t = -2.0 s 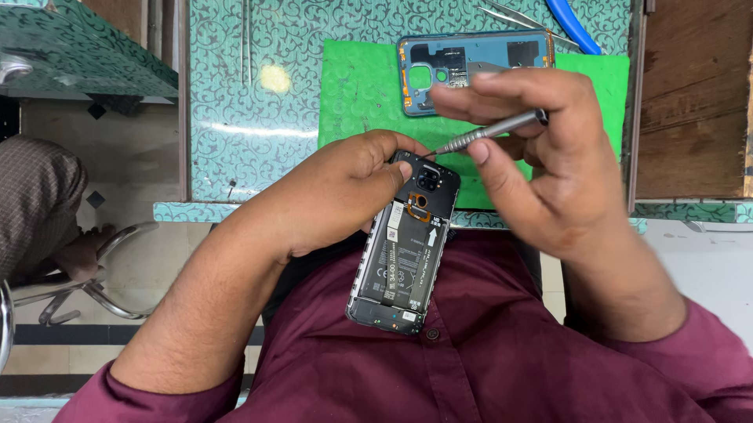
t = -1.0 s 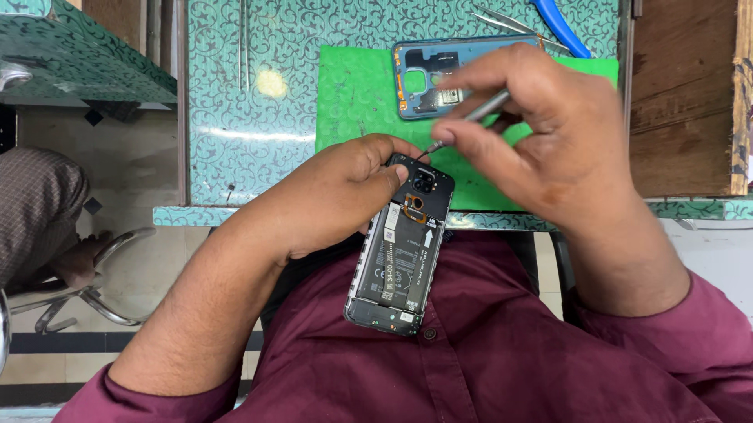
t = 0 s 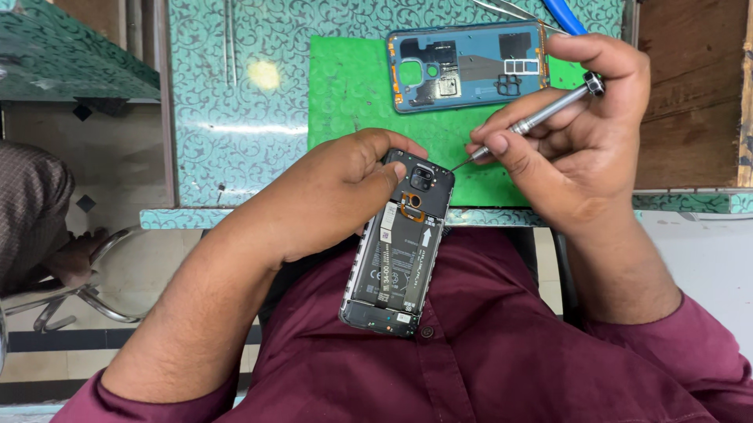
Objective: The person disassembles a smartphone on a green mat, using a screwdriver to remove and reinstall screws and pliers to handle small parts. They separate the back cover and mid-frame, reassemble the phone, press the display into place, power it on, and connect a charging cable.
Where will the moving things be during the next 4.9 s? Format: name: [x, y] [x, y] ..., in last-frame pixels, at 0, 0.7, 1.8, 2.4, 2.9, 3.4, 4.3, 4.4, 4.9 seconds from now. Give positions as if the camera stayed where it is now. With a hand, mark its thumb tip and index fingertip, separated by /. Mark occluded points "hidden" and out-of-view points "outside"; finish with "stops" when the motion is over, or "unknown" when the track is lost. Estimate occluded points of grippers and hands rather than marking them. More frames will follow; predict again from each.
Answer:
black smartphone with exposed battery: [397, 243] [396, 244] [394, 243] [395, 242] [379, 255] [367, 277] [351, 274] [332, 233] [469, 155]
silver precision screwdriver: [529, 122] [521, 126] [509, 136] [526, 126] [482, 192] [479, 222] [449, 241] [454, 236] [570, 134]
left hand: [405, 170]/[428, 164] [405, 171]/[427, 163] [402, 172]/[425, 164] [400, 171]/[424, 162] [367, 193]/[374, 171] [384, 236]/[407, 215] [360, 222]/[373, 207] [319, 175]/[336, 164] [392, 133]/[397, 122]
right hand: [494, 134]/[569, 54] [488, 139]/[551, 73] [494, 147]/[499, 89] [545, 132]/[587, 35] [440, 216]/[437, 202] [418, 245]/[422, 252] [393, 257]/[399, 259] [398, 267]/[396, 240] [518, 130]/[517, 115]

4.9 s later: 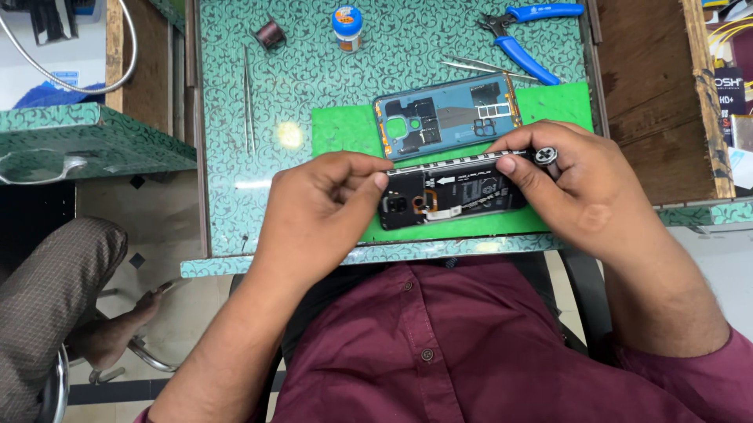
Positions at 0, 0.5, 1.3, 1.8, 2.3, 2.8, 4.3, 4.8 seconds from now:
silver precision screwdriver: [548, 163] [512, 182] hidden hidden [559, 168] [529, 152] [527, 133] [478, 139]
left hand: [383, 178]/[388, 169] [430, 141]/[430, 131] [405, 109]/[390, 103] [367, 105]/[330, 144] [407, 147]/[384, 80] [411, 152]/[391, 80] [421, 158]/[410, 102] [416, 175]/[436, 103]
right hand: [499, 164]/[498, 151] [480, 237]/[482, 165] [713, 337]/[689, 273] [718, 291]/[662, 254] [572, 154]/[539, 159] [513, 150]/[513, 143] [499, 141]/[540, 80] [457, 158]/[489, 88]

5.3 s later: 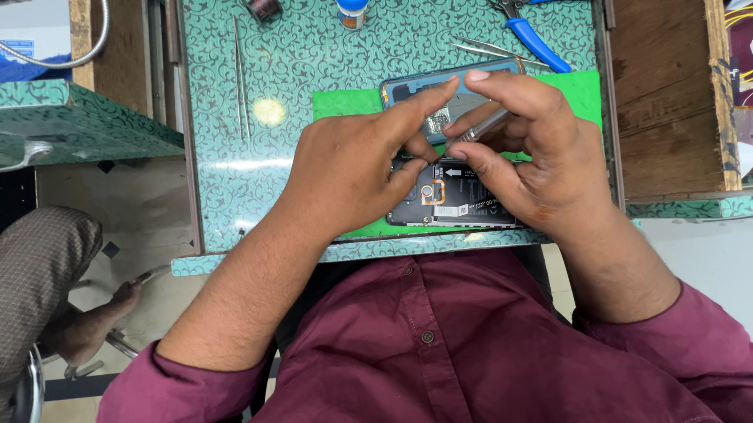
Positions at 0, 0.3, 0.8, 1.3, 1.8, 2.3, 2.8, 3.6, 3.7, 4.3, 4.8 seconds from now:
silver precision screwdriver: [480, 128] [482, 132] [475, 125] [467, 131] [539, 79] [531, 69] [546, 71] [464, 84] [465, 83] [491, 95] [563, 109]
left hand: [418, 168]/[453, 76] [418, 164]/[435, 59] [416, 153]/[409, 35] [420, 134]/[420, 42] [420, 140]/[435, 66] [431, 134]/[429, 85] [406, 119]/[411, 84] [394, 101]/[399, 77] [394, 101]/[400, 75] [424, 116]/[409, 117] [402, 112]/[397, 112]
right hand: [456, 147]/[478, 76] [454, 143]/[469, 106] [453, 135]/[455, 91] [444, 148]/[451, 102] [504, 97]/[545, 46] [518, 74]/[559, 45] [540, 72]/[584, 39] [456, 97]/[458, 87] [456, 91]/[458, 83] [439, 104]/[438, 108] [624, 45]/[521, 108]

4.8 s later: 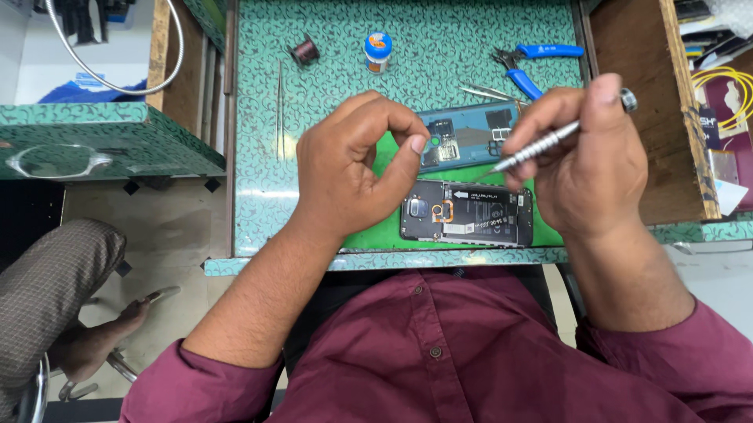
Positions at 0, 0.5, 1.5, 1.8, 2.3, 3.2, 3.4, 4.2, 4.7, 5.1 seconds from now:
silver precision screwdriver: [553, 139] [535, 130] [541, 149] [510, 174] [486, 208] hidden hidden hidden hidden hidden
left hand: [417, 138]/[413, 138] [427, 147]/[422, 138] [433, 161]/[431, 145] [433, 209]/[422, 186] [417, 240]/[428, 222] [413, 221]/[409, 175] [416, 223]/[411, 161] [407, 205]/[423, 176] [460, 135]/[457, 131] [466, 130]/[463, 122]
right hand: [599, 89]/[518, 138] [534, 129]/[514, 126] [512, 152]/[599, 88] [486, 190]/[539, 142] [467, 226]/[486, 178] [462, 242]/[462, 217] [463, 247]/[453, 217] [449, 263]/[450, 239] [457, 262]/[457, 236] [450, 271]/[445, 254]

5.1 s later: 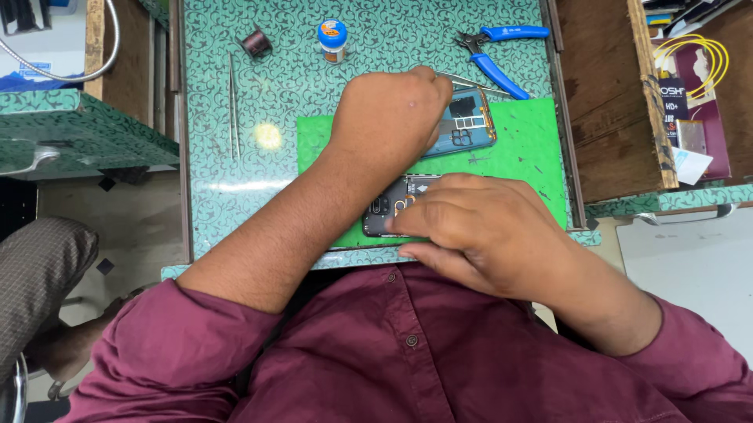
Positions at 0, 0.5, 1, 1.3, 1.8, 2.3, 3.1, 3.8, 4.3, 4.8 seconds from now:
silver precision screwdriver: hidden [477, 200] [470, 160] [471, 156] [466, 150] [433, 142] [414, 135] [414, 133] [404, 138] [406, 147]
left hand: [431, 108]/[428, 100] [375, 148]/[359, 128] [374, 185]/[351, 145] [373, 188]/[347, 148] [377, 184]/[353, 147] [387, 193]/[381, 108] [373, 192]/[343, 88] [349, 193]/[330, 82] [357, 191]/[357, 91] [356, 187]/[360, 94]
right hand: [412, 252]/[405, 234] [449, 215]/[462, 177] [463, 157]/[504, 120] [462, 159]/[504, 125] [445, 159]/[490, 128] [414, 154]/[424, 118] [399, 154]/[388, 116] [399, 153]/[396, 114] [388, 164]/[383, 119] [390, 172]/[381, 122]

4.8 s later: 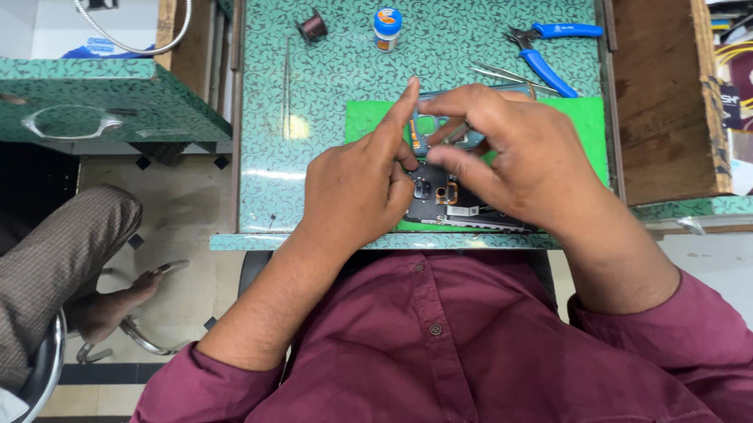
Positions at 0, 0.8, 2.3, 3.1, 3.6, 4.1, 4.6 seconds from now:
silver precision screwdriver: [455, 134] [585, 87] [591, 84] [554, 122] [558, 144] [525, 187] [530, 171]
left hand: [396, 174]/[411, 80] [475, 135]/[481, 131] [476, 127]/[469, 129] [447, 147]/[450, 139] [449, 171]/[443, 165] [426, 206]/[418, 196] [432, 200]/[430, 192]
right hand: [436, 158]/[435, 106] [578, 76]/[620, 53] [590, 75]/[630, 53] [554, 123]/[591, 89] [561, 148]/[597, 118] [507, 189]/[557, 154] [521, 173]/[561, 127]

